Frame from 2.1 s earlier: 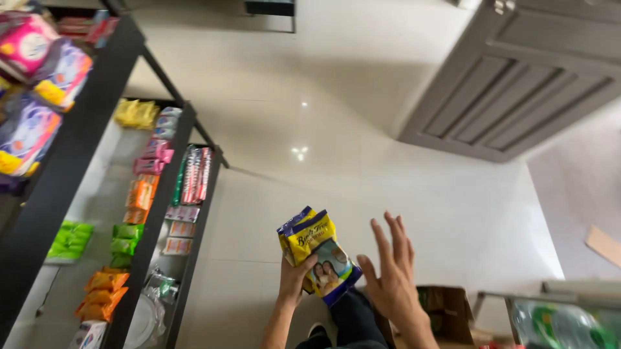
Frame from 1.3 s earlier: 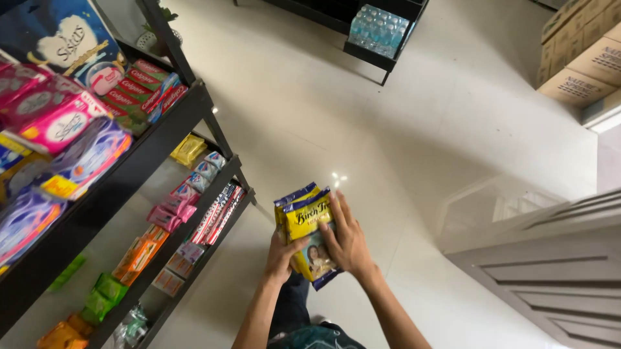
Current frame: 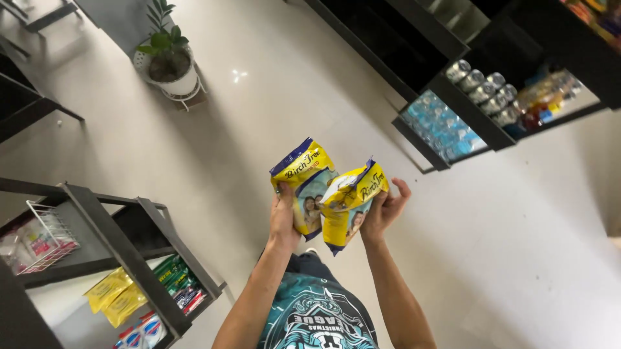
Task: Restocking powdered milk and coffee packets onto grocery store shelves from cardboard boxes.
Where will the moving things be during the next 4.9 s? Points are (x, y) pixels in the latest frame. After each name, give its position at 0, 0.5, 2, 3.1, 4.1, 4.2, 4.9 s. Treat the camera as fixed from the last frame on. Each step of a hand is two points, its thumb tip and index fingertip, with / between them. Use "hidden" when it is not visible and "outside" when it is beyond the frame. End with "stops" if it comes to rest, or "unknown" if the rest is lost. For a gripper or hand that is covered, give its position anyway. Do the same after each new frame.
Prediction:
yellow Birch Tree milk pouch: (351, 204) (397, 64) outside outside outside outside outside
yellow Birch Tree milk pouch: (306, 187) (248, 42) outside outside outside outside outside
left hand: (281, 183)/(296, 174) (223, 34)/(238, 33) outside outside outside outside outside
right hand: (382, 190)/(394, 180) (397, 51)/(389, 43) outside outside outside outside outside

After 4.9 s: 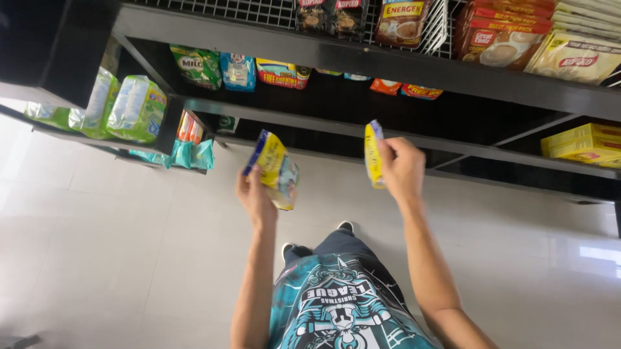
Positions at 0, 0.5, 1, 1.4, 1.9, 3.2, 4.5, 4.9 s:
yellow Birch Tree milk pouch: (375, 155) (330, 171) (351, 144) (341, 119) (346, 115) (328, 84) (320, 85) hidden
yellow Birch Tree milk pouch: (276, 171) (305, 172) (276, 172) (272, 154) (276, 184) (316, 169) (303, 174) (315, 165)
left hand: (256, 169)/(261, 165) (297, 173)/(304, 174) (267, 171)/(268, 168) (263, 155)/(261, 152) (264, 179)/(263, 172) (308, 164)/(309, 161) (295, 182)/(296, 178) (324, 193)/(304, 156)
right hand: (381, 143)/(383, 144) (342, 157)/(344, 157) (361, 126)/(362, 128) (352, 106)/(353, 108) (358, 105)/(358, 107) (343, 66)/(346, 58) (305, 180)/(297, 167) (334, 159)/(325, 153)

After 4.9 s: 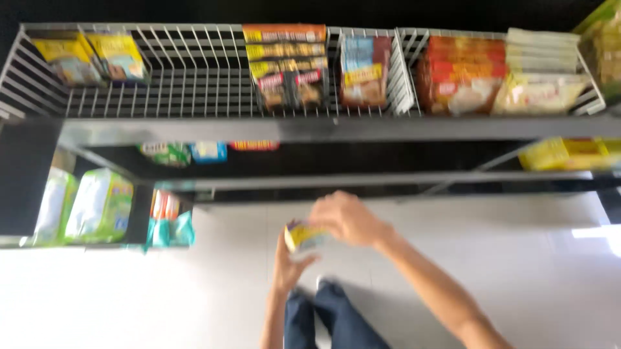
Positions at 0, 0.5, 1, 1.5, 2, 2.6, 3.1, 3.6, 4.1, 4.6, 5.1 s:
yellow Birch Tree milk pouch: (305, 236) (316, 222) (321, 223) (301, 221) (304, 170) (307, 150) (303, 143) (307, 158) (307, 158) hidden hidden
left hand: (320, 259)/(291, 223) (310, 239)/(301, 215) (300, 213)/(295, 208) (276, 206)/(276, 201) (286, 165)/(282, 161) (300, 151)/(297, 144) (299, 146)/(287, 137) (302, 175)/(294, 157) (419, 292)/(418, 264) outside outside
right hand: (324, 229)/(313, 224) (326, 210)/(319, 203) (343, 207)/(336, 186) (329, 202)/(323, 194) (321, 158)/(321, 154) (322, 150)/(324, 146) (312, 152)/(319, 143) (322, 172)/(326, 163) (474, 296)/(471, 290) outside outside

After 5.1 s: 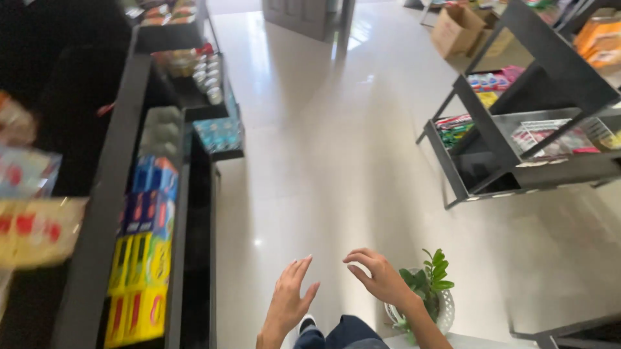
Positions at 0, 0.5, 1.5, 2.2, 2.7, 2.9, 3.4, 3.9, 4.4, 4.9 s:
left hand: (317, 285)/(307, 256) (367, 148)/(367, 128) (417, 1)/outside outside outside outside outside outside outside (485, 28)/(479, 31)
right hand: (349, 267)/(346, 262) (397, 151)/(395, 150) (437, 2)/outside outside outside outside outside outside outside (512, 2)/(508, 3)

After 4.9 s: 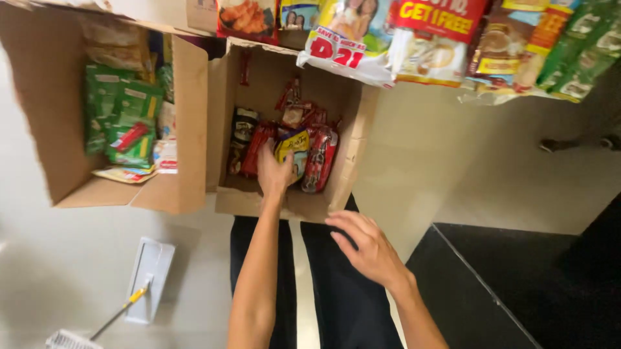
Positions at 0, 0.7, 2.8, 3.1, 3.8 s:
yellow Birch Tree milk pouch: (294, 154) (275, 274) hidden hidden hidden
left hand: (291, 151)/(275, 141) outside/(267, 345) unknown
right hand: (335, 235)/(330, 221) (316, 334)/(294, 311) unknown

